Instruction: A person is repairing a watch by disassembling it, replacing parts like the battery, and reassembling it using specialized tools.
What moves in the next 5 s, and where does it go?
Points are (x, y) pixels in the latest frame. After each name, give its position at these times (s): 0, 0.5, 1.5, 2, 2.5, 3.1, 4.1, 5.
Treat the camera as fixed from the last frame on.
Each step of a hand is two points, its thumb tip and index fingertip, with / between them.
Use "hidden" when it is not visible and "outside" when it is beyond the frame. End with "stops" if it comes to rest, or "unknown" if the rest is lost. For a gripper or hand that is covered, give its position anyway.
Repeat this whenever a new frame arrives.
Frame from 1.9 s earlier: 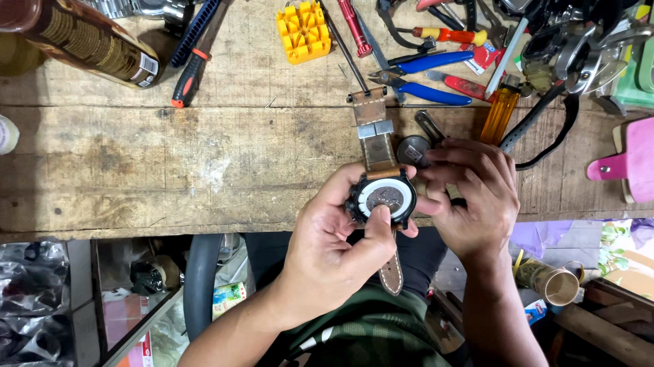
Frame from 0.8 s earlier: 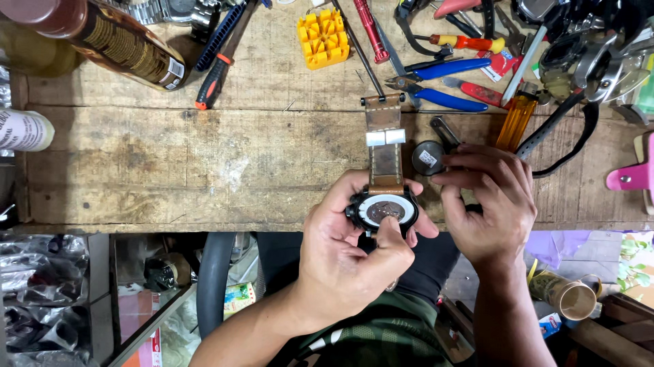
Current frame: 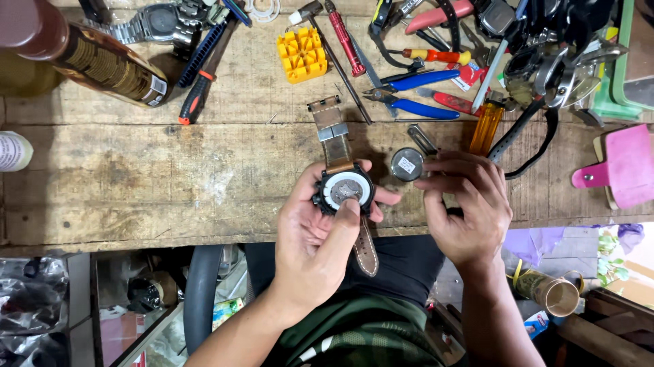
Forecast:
black watch with brown leather strap: (346, 191) (346, 193) (347, 246) (324, 201) (333, 197) (334, 192) stops
white plastic spacer ring: (346, 191) (346, 193) (347, 246) (324, 201) (333, 197) (334, 192) stops
thin silver precision screwdriver: hidden hidden (394, 229) (412, 123) (420, 123) (430, 123) (419, 122) (425, 123)
left hand: (358, 197)/(362, 175) (359, 199)/(367, 179) (348, 256)/(359, 206) (324, 199)/(331, 192) (332, 198)/(341, 183) (332, 201)/(338, 181) stops
right hand: (437, 172)/(422, 185) (443, 172)/(429, 187) (389, 247)/(352, 222) (431, 128)/(427, 126) (425, 127)/(431, 125) (425, 127)/(437, 124) (432, 133)/(443, 126) (449, 122)/(442, 119)

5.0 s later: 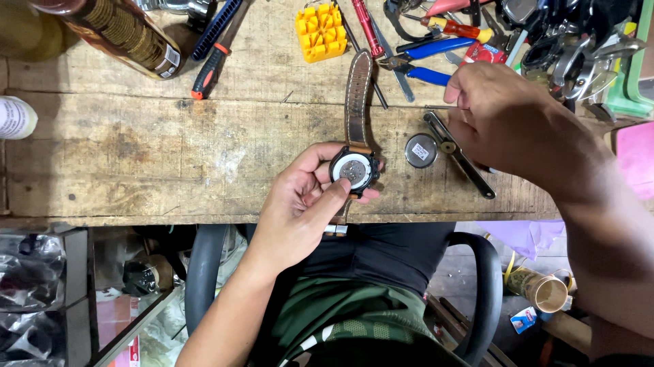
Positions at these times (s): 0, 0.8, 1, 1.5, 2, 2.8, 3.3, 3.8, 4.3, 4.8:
thin silver precision screwdriver: (443, 107) (447, 107) (444, 108) (438, 108) (453, 108) (441, 109) (416, 170) (429, 165) (398, 173) (401, 171)
left hand: (352, 183)/(358, 162) (352, 180)/(360, 159) (352, 181)/(359, 158) (350, 180)/(357, 157) (348, 182)/(355, 160) (353, 183)/(364, 156) (349, 176)/(358, 155) (352, 172)/(360, 151) (357, 171)/(362, 152) (363, 173)/(366, 157)
right hand: (469, 107)/(462, 104) (446, 114)/(449, 107) (447, 112)/(425, 98) (461, 103)/(443, 110) (454, 112)/(450, 107) (457, 108)/(459, 114) (434, 169)/(431, 166) (438, 172)/(433, 164) (420, 175)/(402, 166) (417, 175)/(406, 168)

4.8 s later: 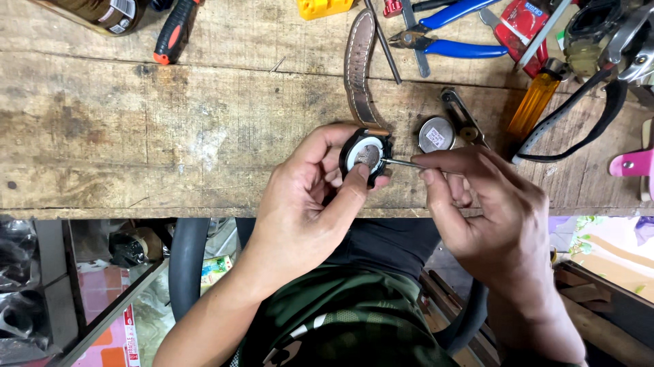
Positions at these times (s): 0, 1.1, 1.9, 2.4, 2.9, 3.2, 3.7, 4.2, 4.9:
white plastic spacer ring: (365, 156) (367, 156) (371, 158) (373, 162) (459, 120) (459, 120) (435, 121) stops
thin silver precision screwdriver: (414, 165) (415, 166) (419, 168) (424, 169) (429, 174) (432, 178) (438, 184) (411, 178) (425, 151)
right hand: (434, 170)/(421, 162) (433, 176)/(423, 162) (436, 179)/(422, 168) (410, 183)/(414, 164) (452, 135)/(471, 147) (501, 125)/(511, 121) (463, 188)/(439, 178) (437, 191)/(412, 179) (450, 143)/(430, 147)

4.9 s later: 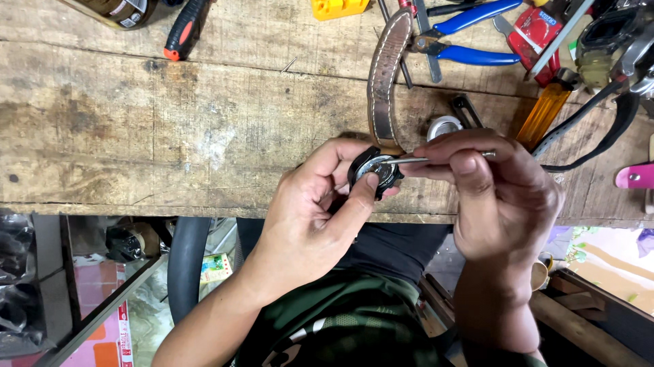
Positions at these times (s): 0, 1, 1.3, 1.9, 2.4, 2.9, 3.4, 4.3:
black watch with brown leather strap: (375, 171) (375, 168) (374, 166) (374, 168) (375, 165) (376, 162) (374, 159) (384, 142)
left hand: (376, 177)/(386, 167) (376, 177)/(387, 159) (375, 176)/(388, 158) (374, 174)/(387, 158) (376, 172)/(389, 161) (376, 168)/(388, 156) (374, 170)/(394, 153) (382, 142)/(376, 115)
right hand: (461, 152)/(439, 154) (468, 157)/(446, 162) (463, 155)/(433, 159) (466, 154)/(438, 156) (458, 160)/(432, 158) (486, 173)/(454, 163) (385, 185)/(375, 164) (439, 145)/(437, 139)

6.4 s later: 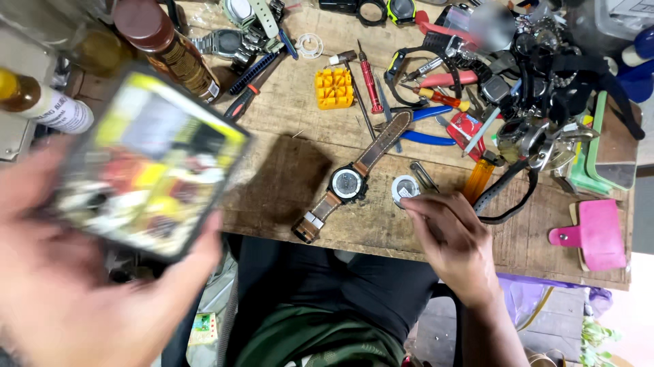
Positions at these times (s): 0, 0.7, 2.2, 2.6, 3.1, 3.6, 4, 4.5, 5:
thin silver precision screwdriver: hidden hidden hidden hidden hidden hidden (417, 79) (428, 99) (447, 69)
black and yellow battery tester: (148, 163) (275, 163) (267, 165) (240, 161) (244, 163) stops
yellow watch band holder block: (334, 89) (334, 89) (334, 89) (335, 90) (346, 54) (376, 28) stops
black and lime sports watch: (415, 74) (415, 74) (415, 74) (415, 74) (415, 74) (415, 74) (415, 74) (415, 74) (439, 58)
left hand: (235, 214)/(116, 146) (285, 193)/(233, 144) (275, 191)/(222, 146) (258, 187)/(188, 144) (264, 186)/(197, 144) (264, 185)/(198, 144) (265, 183)/(200, 144) (267, 185)/(201, 144) (270, 186)/(205, 144)
right hand: (410, 211)/(406, 204) (313, 171)/(310, 167) (313, 145)/(316, 140) (351, 70)/(340, 66) (347, 77)/(354, 29) (354, 69)/(369, 66) (405, 95)/(413, 96) (421, 115)/(428, 119) (427, 83)/(443, 78)

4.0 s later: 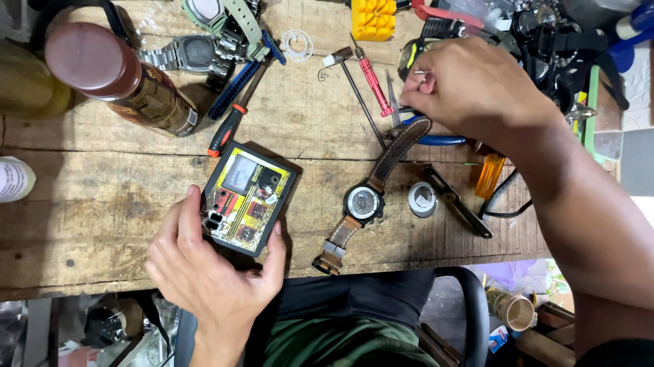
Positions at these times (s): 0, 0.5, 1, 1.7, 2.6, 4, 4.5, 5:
black watch with brown leather strap: (362, 202) (362, 202) (362, 202) (362, 202) (347, 209) (344, 210) (358, 222) (359, 217)
thin silver precision screwdriver: (421, 72) (436, 95) (453, 58) hidden (435, 140) hidden hidden hidden
blue-handled cutting pliers: (434, 133) (434, 133) (434, 133) (444, 148) (484, 118) stops
black and lime sports watch: (417, 56) (417, 56) (444, 47) (467, 33) stops
left hand: (276, 223)/(189, 193) (278, 224)/(192, 193) (282, 226)/(198, 194) (369, 273)/(319, 229) (377, 230)/(340, 187) (348, 258)/(342, 221) (333, 255)/(347, 233) (355, 248)/(345, 212)
right hand: (410, 92)/(417, 91) (431, 114)/(436, 117) (431, 76)/(448, 68) (440, 151)/(444, 128) (424, 150)/(428, 142) (279, 114)/(274, 106) (388, 156)/(362, 147) (403, 205)/(392, 189)

